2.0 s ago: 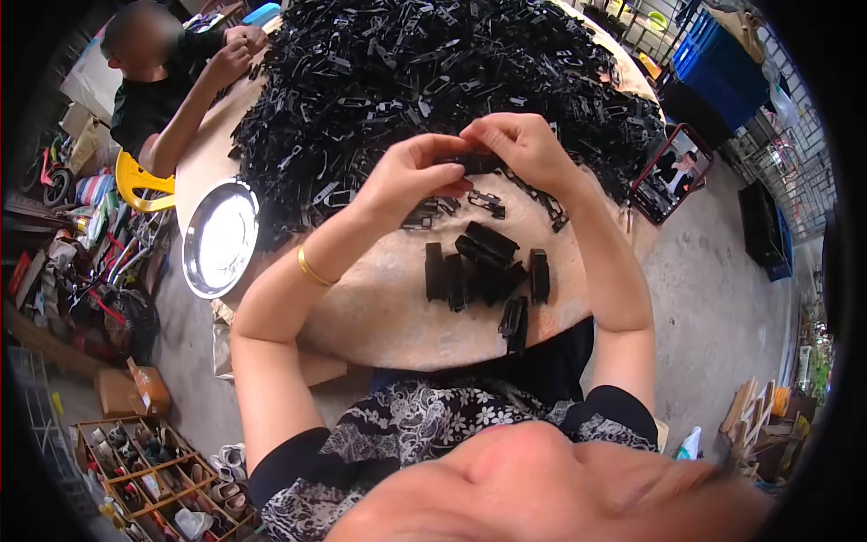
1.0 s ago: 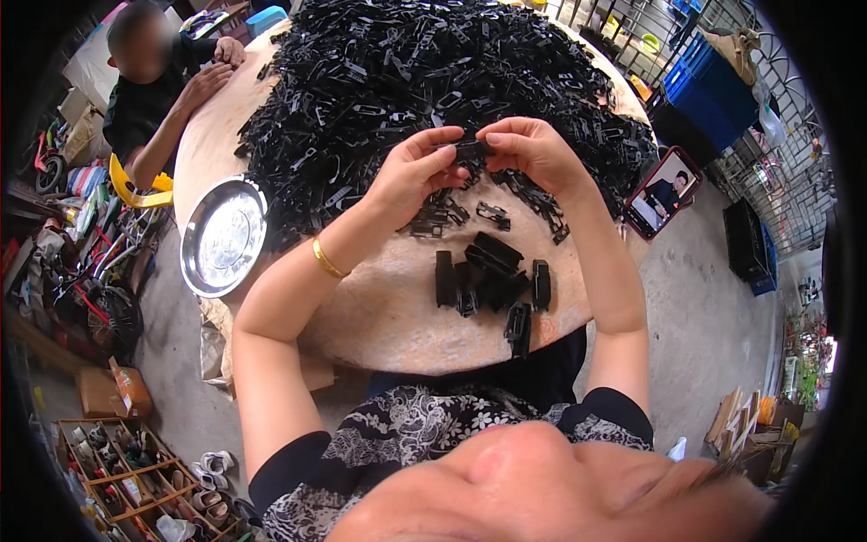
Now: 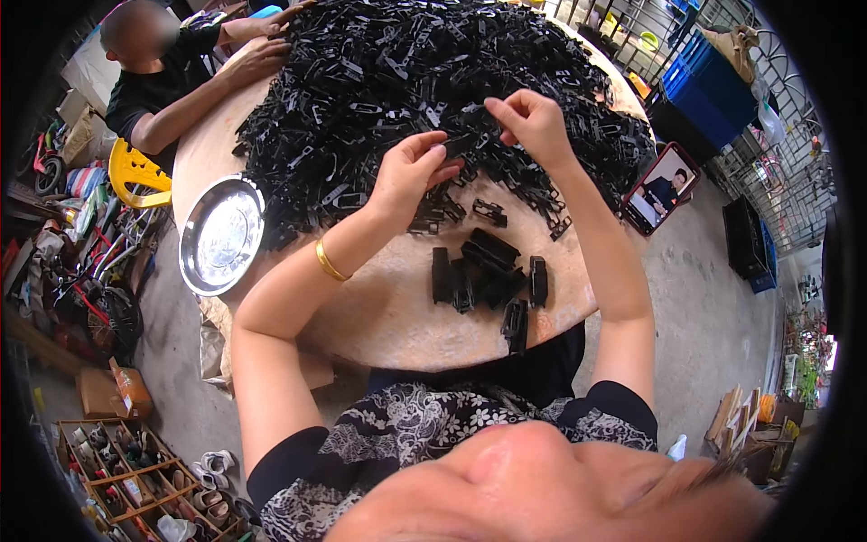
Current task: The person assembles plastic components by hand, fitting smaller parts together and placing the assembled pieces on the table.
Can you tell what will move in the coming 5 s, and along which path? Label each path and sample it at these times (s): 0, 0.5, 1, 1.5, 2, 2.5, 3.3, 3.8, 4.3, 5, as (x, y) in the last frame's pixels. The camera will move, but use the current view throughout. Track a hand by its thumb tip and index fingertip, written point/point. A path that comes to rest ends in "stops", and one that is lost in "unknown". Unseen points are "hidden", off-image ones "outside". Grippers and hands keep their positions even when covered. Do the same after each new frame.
black plastic clip assembly: (450, 152) (456, 149) (448, 154) (461, 157) (503, 297) (492, 319) hidden hidden hidden hidden
bunch of assembled black clips: (489, 280) (489, 280) (489, 280) (489, 280) (489, 280) (496, 286) (535, 369) hidden hidden hidden
heap of black plastic parts: (428, 92) (428, 92) (428, 92) (428, 92) (428, 92) (428, 92) (428, 92) (448, 94) (444, 87) (421, 99)
left hand: (441, 147)/(447, 138) (442, 150)/(446, 137) (447, 157)/(446, 141) (460, 159)/(465, 132) (489, 318)/(513, 304) (462, 309)/(467, 243) (508, 410)/(551, 387) (505, 214)/(518, 193) (429, 146)/(439, 118) (413, 115)/(424, 91)
right hand: (488, 102)/(500, 117) (477, 144)/(483, 151) (470, 160)/(480, 164) (485, 157)/(480, 155) (506, 143)/(504, 136) (512, 265)/(509, 237) (539, 410)/(544, 389) (545, 249)/(543, 243) (566, 70)/(578, 82) (496, 23)/(489, 39)

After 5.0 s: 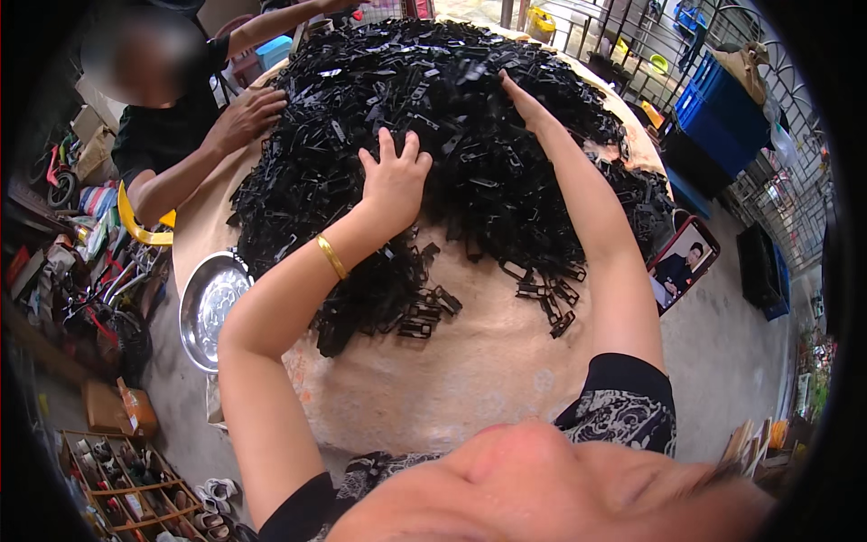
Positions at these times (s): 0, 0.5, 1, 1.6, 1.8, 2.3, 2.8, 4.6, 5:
heap of black plastic parts: (420, 156) (450, 160) (471, 161) (451, 165) (450, 173) (420, 173) (431, 183) (439, 235) (418, 251)
left hand: (407, 184)/(419, 157) (386, 176)/(393, 146) (399, 175)/(408, 144) (384, 176)/(394, 143) (394, 175)/(404, 146) (403, 162)/(414, 140) (387, 139)/(407, 112) (421, 246)/(429, 227) (427, 256)/(434, 238)
right hand: (498, 69)/(493, 85) (518, 62)/(512, 78) (644, 153)/(665, 173) (489, 80)/(492, 94) (603, 130)/(615, 145) (521, 107)/(527, 120) (445, 189)/(440, 163) (504, 265)/(500, 238) (501, 269)/(502, 248)

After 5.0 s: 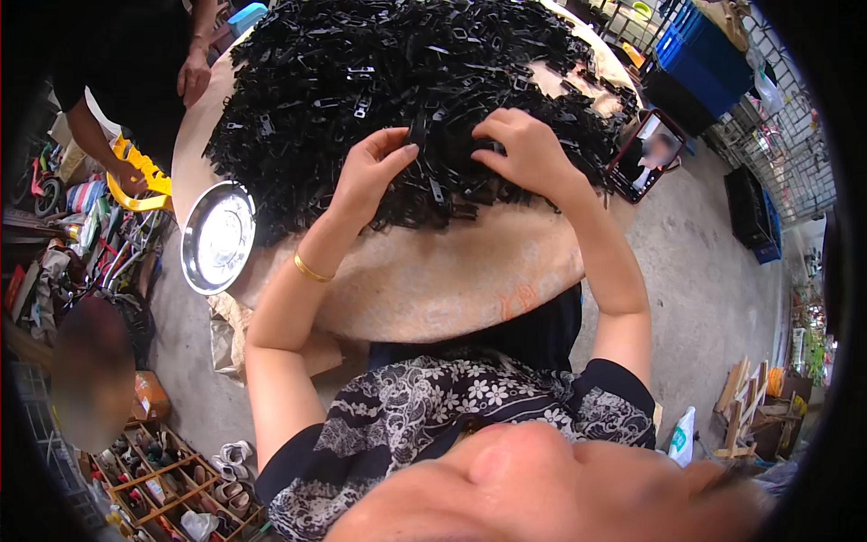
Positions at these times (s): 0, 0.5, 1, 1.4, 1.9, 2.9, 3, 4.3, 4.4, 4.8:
black plastic clip assembly: (417, 133) (427, 174) (456, 193) (434, 168) (424, 169) (410, 157) (407, 155) (421, 169) stops
left hand: (412, 147)/(417, 135) (443, 187)/(444, 172) (446, 191)/(451, 177) (422, 170)/(426, 156) (416, 168)/(420, 156) (403, 156)/(406, 139) (393, 150)/(401, 136) (419, 175)/(420, 154) (421, 177)/(419, 156) (424, 176)/(415, 149)
right hand: (481, 157)/(480, 139) (481, 206)/(465, 186) (475, 156)/(460, 136) (454, 176)/(435, 148) (452, 168)/(442, 155) (454, 199)/(475, 186) (460, 207)/(470, 194) (450, 192)/(436, 170) stops

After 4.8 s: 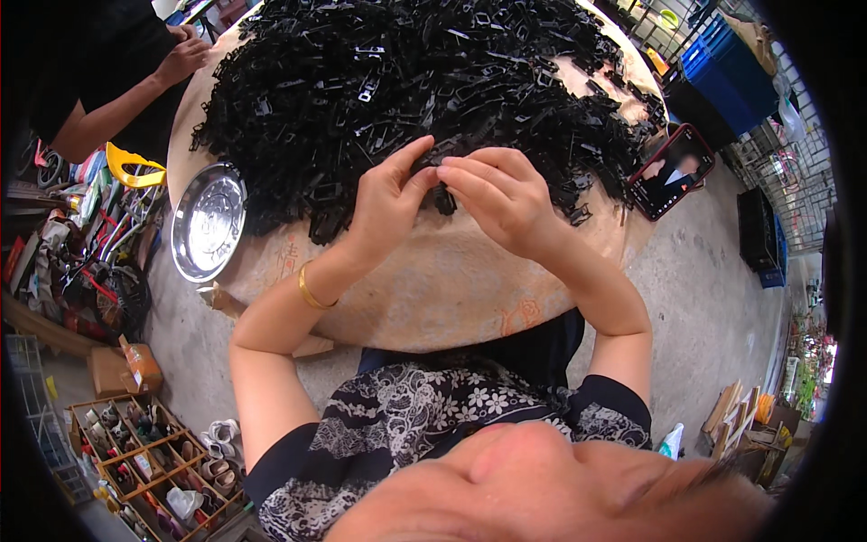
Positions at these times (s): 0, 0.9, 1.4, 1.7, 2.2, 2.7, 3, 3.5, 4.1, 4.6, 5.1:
black plastic clip assembly: (436, 163) (487, 230) (478, 275) stops
black plastic clip assembly: hidden hidden hidden (449, 117) (423, 131) (449, 157) (447, 159) (446, 161) (449, 164) (442, 149) (433, 160)
left hand: (439, 170)/(431, 139) (475, 233)/(487, 209) (458, 194)/(466, 177) (431, 149)/(433, 121) (422, 144)/(434, 130) (438, 168)/(442, 142) (444, 173)/(444, 152) (440, 171)/(440, 150) (440, 175)/(442, 155) (424, 156)/(426, 136) (430, 163)/(430, 137)
right hand: (462, 190)/(449, 169) (508, 104)/(496, 95) (486, 126)/(485, 105) (470, 131)/(472, 111) (530, 132)/(540, 131) (522, 145)/(516, 120) (502, 134)/(502, 115) (500, 132)/(502, 118) (469, 140)/(474, 133) (474, 140)/(479, 140) (458, 153)/(484, 158)

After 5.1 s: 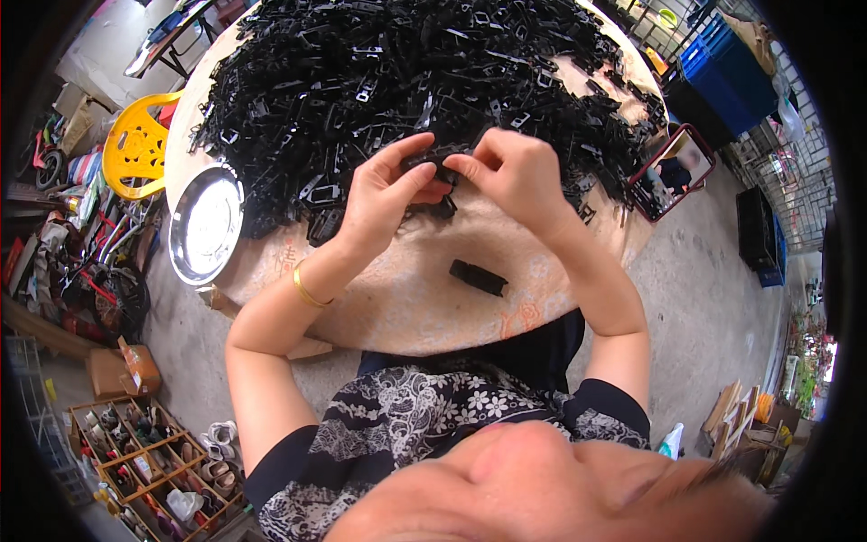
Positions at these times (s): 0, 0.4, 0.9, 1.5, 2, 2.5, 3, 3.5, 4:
black plastic clip assembly: (433, 163) (413, 140) (424, 144) (444, 163) (442, 165) (471, 203) (487, 267) stops
left hand: (431, 166)/(429, 139) (392, 136)/(401, 120) (399, 139)/(409, 123) (421, 156)/(440, 144) (435, 170)/(437, 136) (462, 213)/(468, 178) (456, 207)/(465, 180) (442, 175)/(438, 151) (433, 174)/(434, 149)
right hand: (458, 155)/(484, 160) (496, 160)/(495, 151) (497, 142)/(494, 132) (461, 175)/(459, 144) (464, 171)/(456, 140) (510, 135)/(493, 128) (493, 162)/(488, 143) (483, 172)/(488, 149) (497, 170)/(494, 157)

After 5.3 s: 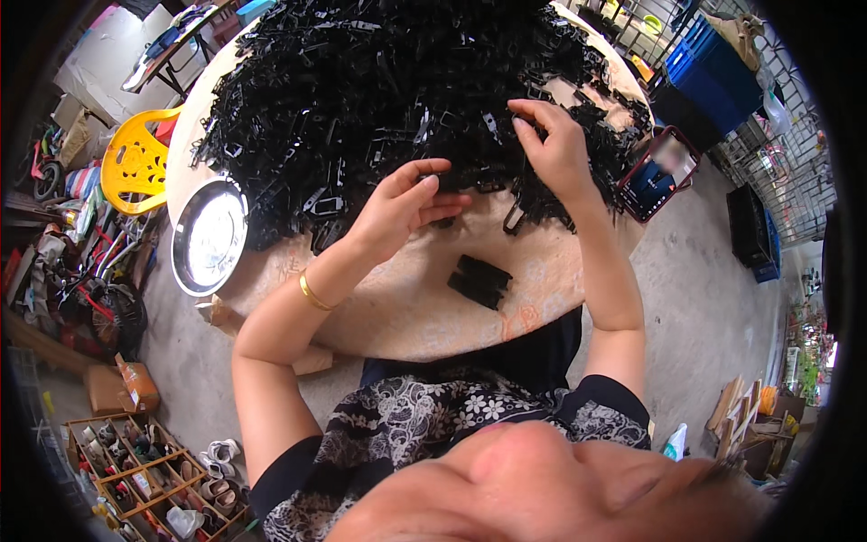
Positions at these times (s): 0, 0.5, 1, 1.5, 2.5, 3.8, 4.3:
black plastic clip assembly: (448, 182) (448, 183) (442, 175) (446, 175) (436, 176) (488, 252) (488, 252)
left hand: (432, 177)/(448, 162) (437, 177)/(450, 166) (421, 165)/(440, 159) (420, 165)/(438, 159) (430, 174)/(428, 138) (411, 156)/(425, 149) (426, 177)/(430, 152)
right hand: (518, 125)/(512, 104) (501, 113)/(491, 101) (491, 129)/(474, 110) (523, 227)/(506, 217) (465, 178)/(449, 153) stops

